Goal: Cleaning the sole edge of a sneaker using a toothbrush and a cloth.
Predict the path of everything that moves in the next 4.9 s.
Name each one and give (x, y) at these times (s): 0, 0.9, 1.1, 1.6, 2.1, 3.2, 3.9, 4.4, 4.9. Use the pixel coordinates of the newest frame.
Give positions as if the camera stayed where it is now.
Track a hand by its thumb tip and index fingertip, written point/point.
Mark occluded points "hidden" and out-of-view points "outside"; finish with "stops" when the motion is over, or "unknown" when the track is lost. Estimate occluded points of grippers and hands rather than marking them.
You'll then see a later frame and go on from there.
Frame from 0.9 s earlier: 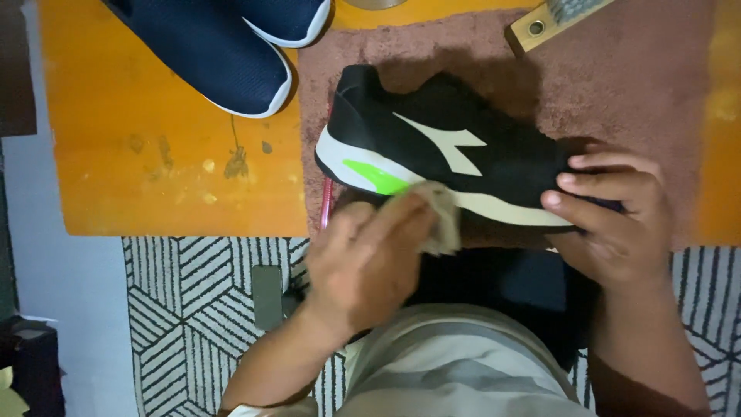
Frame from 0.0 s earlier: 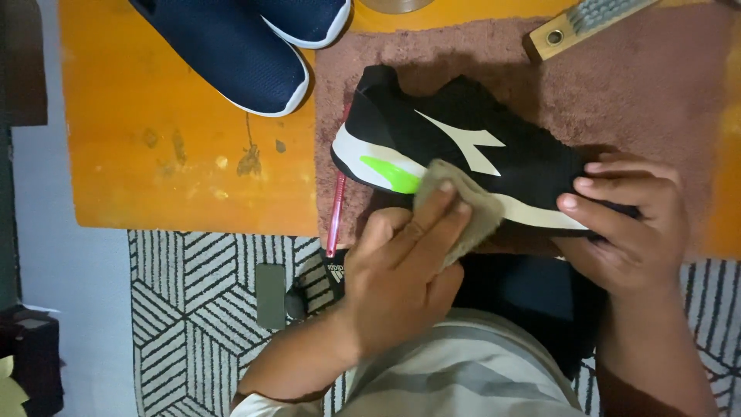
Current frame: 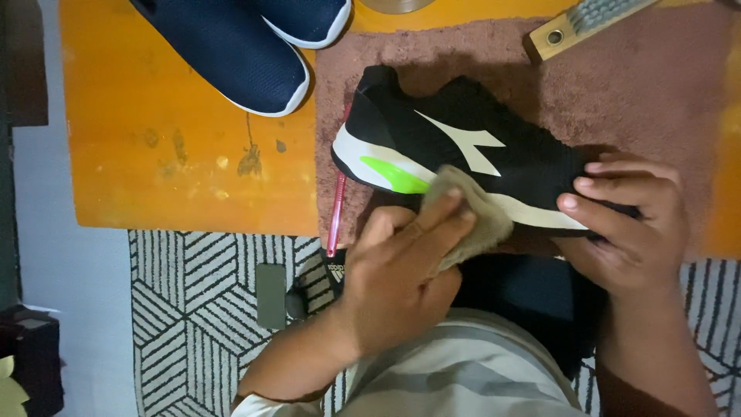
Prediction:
black sneaker with white and green sole: (480, 156) (482, 158) (482, 158) (483, 155) (482, 156) (481, 163) (483, 173) (485, 237) (442, 290)
beige cloth: (469, 217) (341, 158) (367, 168) (323, 234) (264, 168) (253, 194) stops
left hand: (441, 254)/(463, 216) (349, 193)/(338, 151) (384, 205)/(371, 166) (315, 250)/(328, 228) (281, 185)/(249, 150) (318, 177)/(296, 136) (345, 174)/(340, 141) (272, 199)/(319, 198) (358, 314)/(415, 275)
right hand: (544, 226)/(565, 201) (542, 222)/(565, 202) (544, 221)/(566, 201) (545, 212)/(569, 195) (543, 215)/(570, 194) (556, 237)/(569, 206) (572, 250)/(627, 166) (596, 307)/(673, 209) (565, 250)/(580, 176)

